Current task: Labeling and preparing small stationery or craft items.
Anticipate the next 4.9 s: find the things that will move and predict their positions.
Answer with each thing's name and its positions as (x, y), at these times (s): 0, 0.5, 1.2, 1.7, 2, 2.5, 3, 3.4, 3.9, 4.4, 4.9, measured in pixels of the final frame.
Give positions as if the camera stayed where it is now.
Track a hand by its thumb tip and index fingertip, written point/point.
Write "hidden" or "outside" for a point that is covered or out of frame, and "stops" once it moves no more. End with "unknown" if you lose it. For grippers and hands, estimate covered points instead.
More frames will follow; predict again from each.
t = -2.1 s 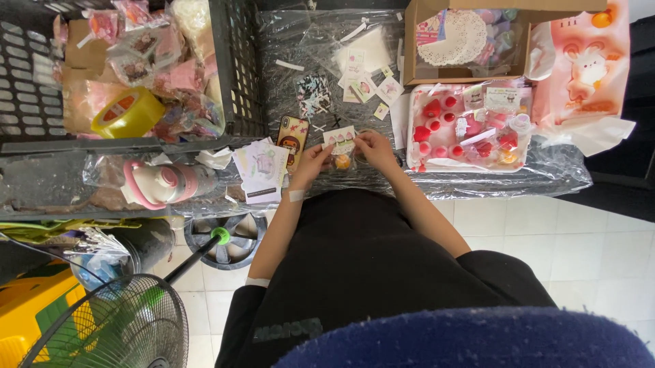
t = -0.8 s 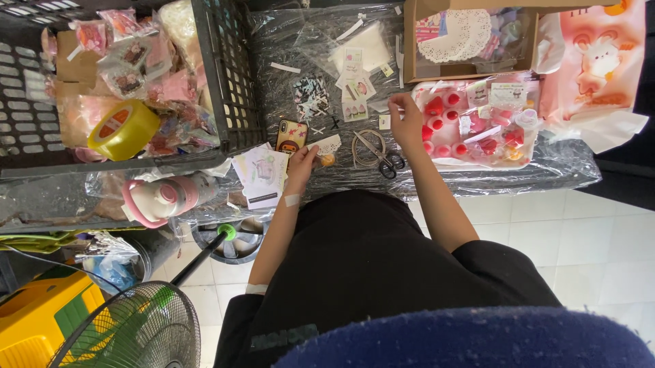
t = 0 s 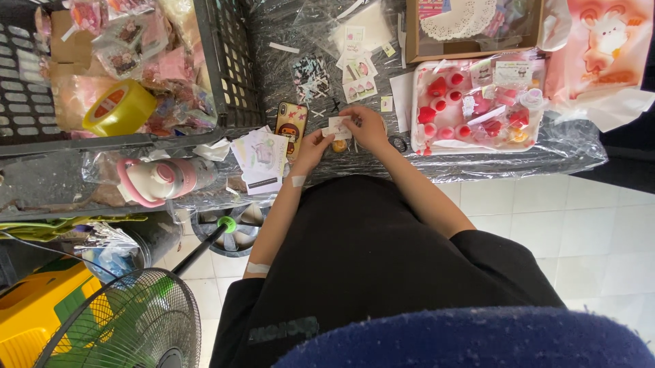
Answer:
small clear bag with orange charm and doily header: (339, 142) (338, 142) (336, 140) (332, 136) (331, 135) (317, 125) (296, 112) (312, 112) (384, 130) (468, 128) (514, 127)
white square card with pink logo: (340, 127) (336, 124) (332, 123) (328, 118) (326, 117) (309, 108) (283, 93) (295, 91) (384, 110) (475, 108) (526, 110)
left hand: (332, 136)/(334, 135) (329, 134)/(334, 130) (326, 132)/(330, 129) (321, 128)/(326, 127) (320, 125)/(325, 125) (303, 115)/(307, 122) (279, 102)/(283, 104) (293, 100)/(298, 102) (375, 117)/(379, 117) (432, 125)/(434, 120) (436, 141)/(437, 138)
right hand: (344, 122)/(343, 114) (344, 131)/(348, 119) (342, 128)/(343, 120) (337, 123)/(338, 121) (336, 121)/(336, 117) (332, 103)/(330, 96) (361, 100)/(354, 103) (369, 114)/(362, 114) (393, 121)/(389, 117) (480, 120)/(474, 119) (531, 117)/(525, 117)

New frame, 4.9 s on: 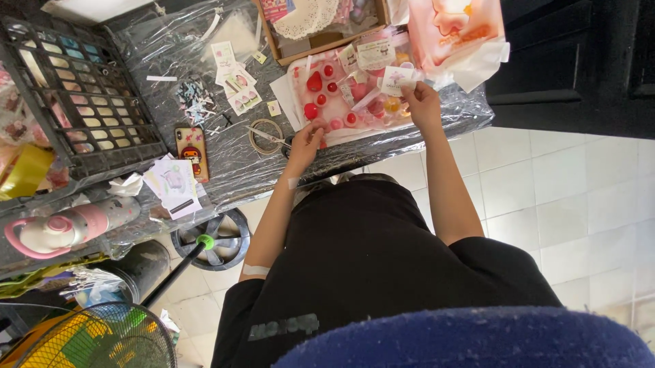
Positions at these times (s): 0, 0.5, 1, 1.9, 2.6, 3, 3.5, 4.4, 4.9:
small clear bag with orange charm and doily header: (393, 100) (387, 103) (303, 143) (209, 167) stops
white square card with pink logo: (397, 81) (390, 83) (300, 124) (175, 156) (139, 165) (147, 155) (162, 142) (179, 142) (161, 141)
left hand: (322, 130)/(325, 127) (317, 138)/(321, 134) (293, 139)/(297, 138) (180, 170)/(186, 162) (159, 173)/(158, 161) (168, 162)/(170, 152) (182, 149)/(186, 143) (198, 151)/(200, 143) (166, 144)/(168, 139)
right hand: (404, 87)/(401, 88) (398, 89)/(395, 89) (311, 129)/(306, 128) (179, 164)/(173, 164) (149, 177)/(141, 168) (154, 165)/(147, 157) (167, 151)/(162, 143) (187, 150)/(185, 143) (161, 142)/(150, 133)

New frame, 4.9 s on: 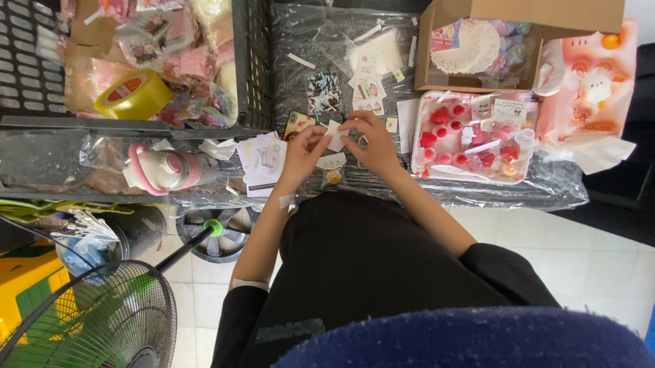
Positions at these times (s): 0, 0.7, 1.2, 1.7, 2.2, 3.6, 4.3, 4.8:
white square card with pink logo: (335, 136) (331, 120) (336, 130) (339, 133) (340, 134) (333, 135) (328, 138) (325, 134)
left hand: (328, 138)/(329, 135) (327, 133)/(328, 125) (334, 137)/(332, 129) (334, 138)/(333, 130) (332, 138)/(331, 129) (323, 137)/(324, 129) (316, 137)/(318, 125) (312, 133)/(316, 123)
right hand: (343, 139)/(344, 128) (336, 130)/(338, 123) (343, 129)/(341, 124) (345, 130)/(344, 125) (354, 128)/(352, 122) (365, 127)/(363, 132) (365, 130)/(363, 123) (347, 137)/(343, 124)

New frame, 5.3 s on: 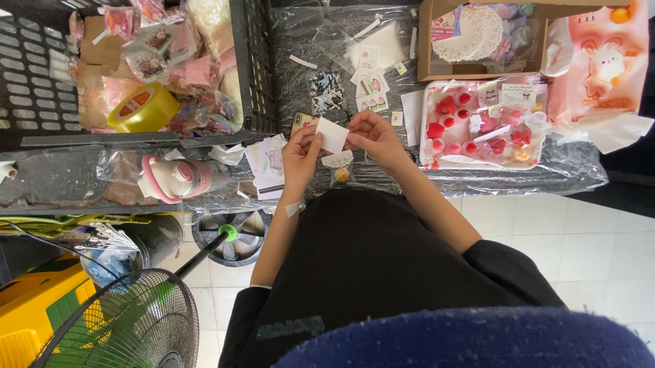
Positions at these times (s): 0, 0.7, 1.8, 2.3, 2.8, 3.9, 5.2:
left hand: (319, 136)/(322, 128) (324, 135)/(317, 125) (346, 136)/(344, 131) (344, 136)/(341, 132) (344, 138)/(341, 135) (299, 125)/(301, 124) (333, 136)/(331, 135)
right hand: (351, 137)/(353, 127) (353, 136)/(360, 126) (353, 134)/(367, 131) (351, 137)/(367, 133) (352, 137)/(368, 134) (361, 131)/(377, 127) (349, 138)/(349, 134)

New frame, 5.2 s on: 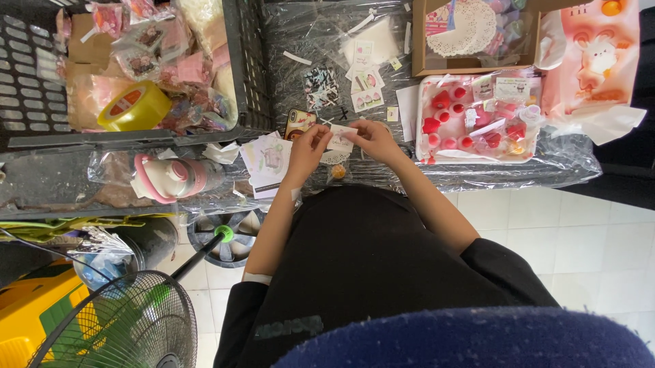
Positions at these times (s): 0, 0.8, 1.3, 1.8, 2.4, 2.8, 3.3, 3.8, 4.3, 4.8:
small clear bag with orange charm and doily header: (337, 166) (344, 161) (387, 133) (429, 121) (446, 122) (443, 122) stops
white square card with pink logo: (341, 138) (367, 131) (400, 103) (430, 98) stops
left hand: (331, 135)/(329, 135) (333, 153)/(329, 153) (365, 120)/(363, 114) (399, 107)/(402, 109) (406, 107)/(411, 111) (404, 109)/(408, 104) stops
right hand: (346, 137)/(347, 134) (375, 129)/(376, 123) (406, 107)/(408, 97) (438, 99)/(441, 101) (445, 97)/(443, 94) (443, 98)/(442, 93) stops

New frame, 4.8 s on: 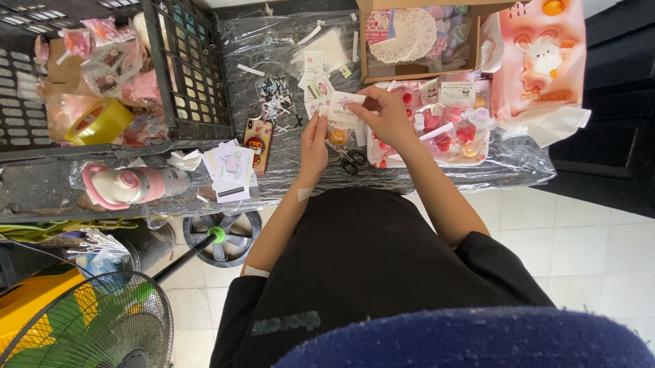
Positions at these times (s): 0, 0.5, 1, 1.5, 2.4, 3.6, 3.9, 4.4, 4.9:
small clear bag with orange charm and doily header: (338, 132) (337, 132) (337, 132) (337, 132) (340, 124) (339, 114) stops
white square card with pink logo: (346, 107) (345, 110) (344, 111) (344, 110) (344, 101) (337, 89) (333, 88) (338, 91) (340, 87)
left hand: (323, 119)/(331, 111) (322, 119)/(331, 110) (322, 119)/(332, 112) (328, 119)/(334, 111) (332, 110)/(339, 108) (329, 117)/(327, 106) (327, 114)/(327, 107) (322, 102)/(326, 98) (319, 99)/(325, 99)
right hand: (351, 108)/(354, 101) (349, 108)/(355, 99) (350, 108)/(354, 97) (355, 106)/(354, 98) (353, 93)/(346, 97) (354, 89)/(344, 94) (349, 96)/(346, 97) (354, 98)/(354, 97) (363, 97)/(356, 94)

